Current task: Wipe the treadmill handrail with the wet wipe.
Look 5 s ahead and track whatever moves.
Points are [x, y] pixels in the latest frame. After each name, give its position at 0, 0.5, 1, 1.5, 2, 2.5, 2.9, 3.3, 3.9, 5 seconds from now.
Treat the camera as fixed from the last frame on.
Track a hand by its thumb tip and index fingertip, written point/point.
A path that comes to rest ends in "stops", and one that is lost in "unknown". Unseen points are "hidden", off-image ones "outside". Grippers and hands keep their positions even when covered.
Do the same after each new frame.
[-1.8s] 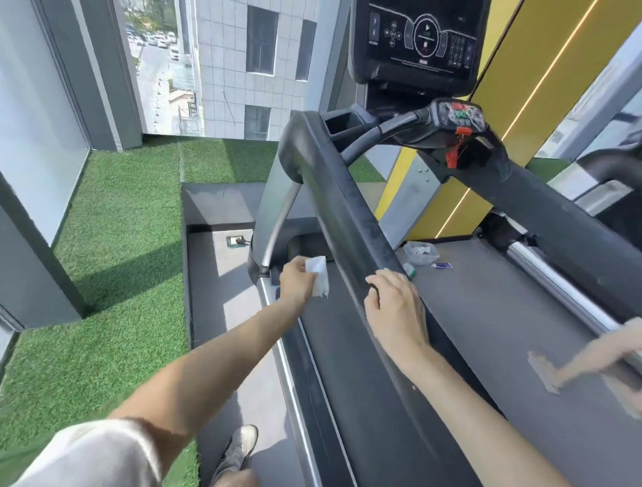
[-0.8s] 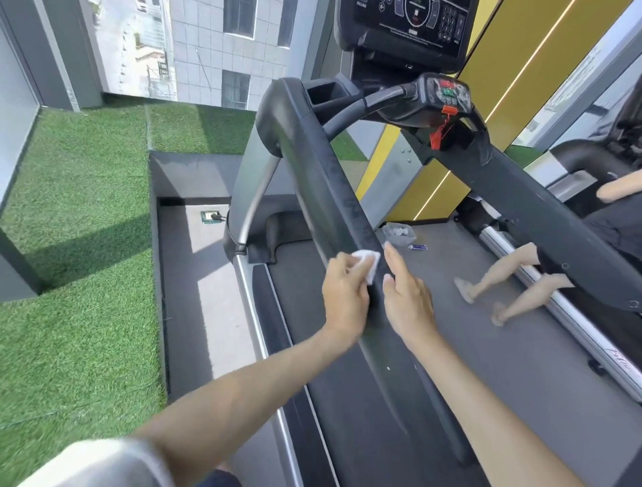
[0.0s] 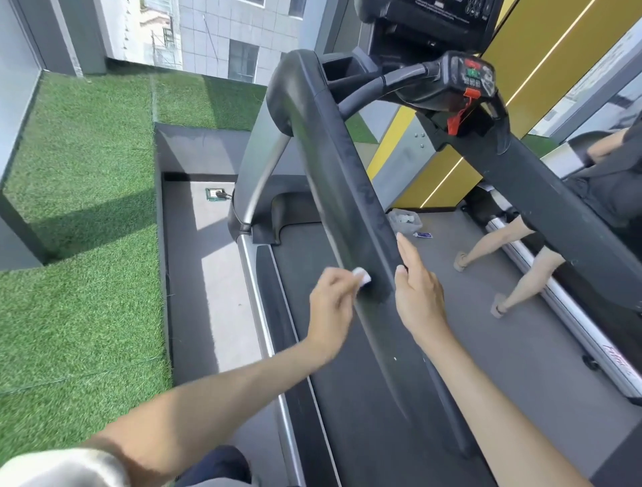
white wet wipe: [362, 276] [370, 315] [356, 326] [360, 335] [380, 336] [406, 332] [381, 277] [360, 276] [351, 283] [382, 382]
left hand: [356, 279]/[361, 278] [356, 317]/[367, 320] [343, 327]/[348, 333] [350, 338]/[349, 340] [370, 332]/[379, 337] [397, 336]/[410, 327] [376, 280]/[380, 269] [355, 272]/[359, 263] [347, 283]/[353, 278] [380, 368]/[377, 374]
right hand: [405, 266]/[398, 232] [405, 268]/[396, 235] [406, 273]/[396, 241] [406, 271]/[395, 241] [416, 277]/[399, 248] [432, 316]/[421, 285] [436, 317]/[421, 288] stops

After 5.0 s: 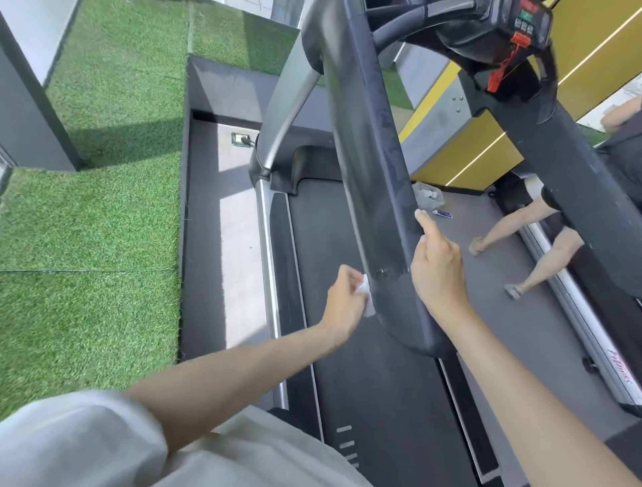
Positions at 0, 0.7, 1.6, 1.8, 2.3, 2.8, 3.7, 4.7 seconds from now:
white wet wipe: [366, 295] [377, 306] [398, 334] [378, 261] [378, 255] [394, 253] [418, 360] [361, 325]
left hand: [367, 283]/[363, 288] [361, 305]/[374, 302] [380, 340]/[401, 330] [368, 262]/[377, 249] [370, 258]/[380, 248] [383, 257]/[390, 241] [413, 363]/[426, 351] [359, 315]/[369, 322]
right hand: [427, 239]/[418, 210] [428, 240]/[418, 211] [446, 293]/[424, 261] [441, 291]/[422, 257] [439, 297]/[419, 260] [441, 296]/[425, 257] [443, 301]/[428, 257] [445, 302]/[428, 260]

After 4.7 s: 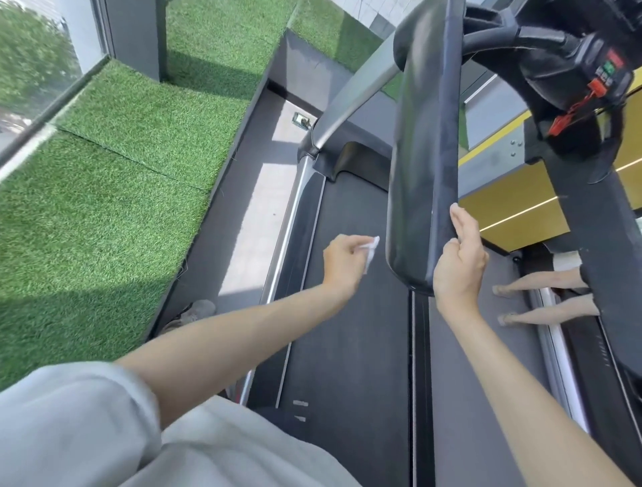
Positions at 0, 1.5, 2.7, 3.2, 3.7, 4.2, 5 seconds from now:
white wet wipe: [371, 251] [377, 307] [437, 297] [414, 296] [431, 307] [468, 282] [425, 296]
left hand: [373, 240]/[379, 252] [366, 303]/[379, 298] [422, 305]/[427, 295] [400, 300]/[410, 295] [411, 312]/[428, 312] [442, 281]/[471, 294] [404, 301]/[408, 297]
right hand: [456, 250]/[453, 209] [456, 246]/[443, 207] [457, 244]/[447, 206] [455, 243]/[445, 206] [456, 246]/[445, 209] [465, 258]/[462, 233] [474, 285]/[461, 244]

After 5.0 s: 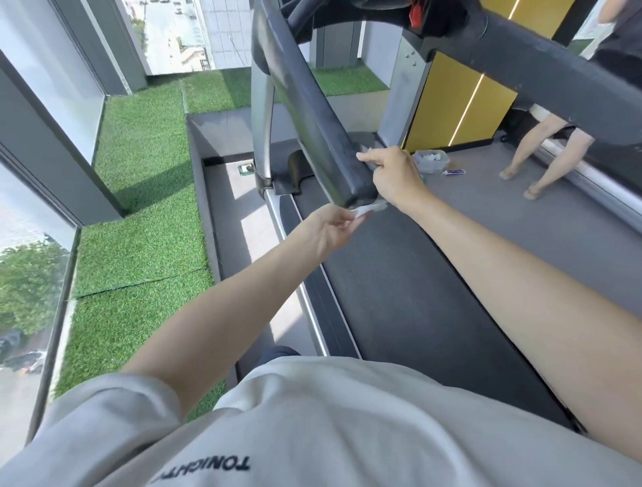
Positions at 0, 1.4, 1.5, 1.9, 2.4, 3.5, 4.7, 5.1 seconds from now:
white wet wipe: [369, 208] [355, 169] [348, 166] [328, 139] [300, 81] [278, 24] outside outside
left hand: [355, 222]/[361, 218] [351, 158]/[351, 161] [340, 155]/[344, 154] [319, 127]/[322, 129] [291, 73]/[295, 74] [270, 19]/[274, 17] outside [262, 9]/[273, 2]
right hand: [389, 172]/[363, 153] [363, 153]/[359, 151] [359, 145]/[354, 145] [339, 119]/[336, 121] [307, 66]/[308, 67] [285, 13]/[284, 13] outside outside

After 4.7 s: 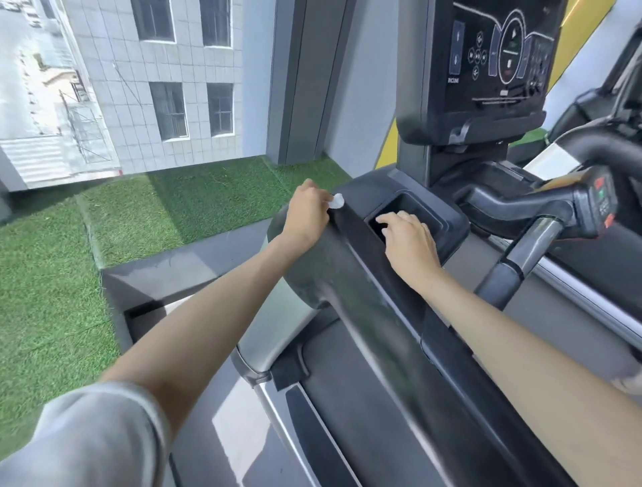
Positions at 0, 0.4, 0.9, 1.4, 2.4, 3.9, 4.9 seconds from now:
white wet wipe: [336, 201] [378, 237] [446, 318] [510, 402] outside hidden hidden
left hand: [314, 208]/[326, 206] [349, 254]/[371, 244] [418, 333]/[450, 324] [482, 415]/[513, 396] outside unknown
right hand: [390, 226]/[381, 216] [406, 251]/[395, 226] [454, 312]/[439, 314] [519, 400]/[491, 398] outside outside unknown

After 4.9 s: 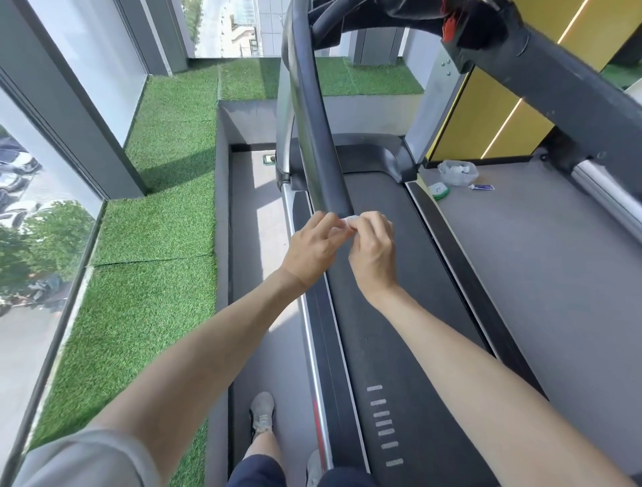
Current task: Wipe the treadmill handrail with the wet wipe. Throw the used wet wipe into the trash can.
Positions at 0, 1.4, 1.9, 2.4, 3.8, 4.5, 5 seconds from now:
white wet wipe: [349, 220] [414, 281] [473, 388] outside outside outside outside
left hand: [326, 227]/[349, 225] [396, 295]/[413, 288] [459, 388]/[478, 383] outside outside outside outside
right hand: [360, 223]/[350, 226] [451, 285]/[438, 279] [491, 390]/[492, 387] outside outside outside outside

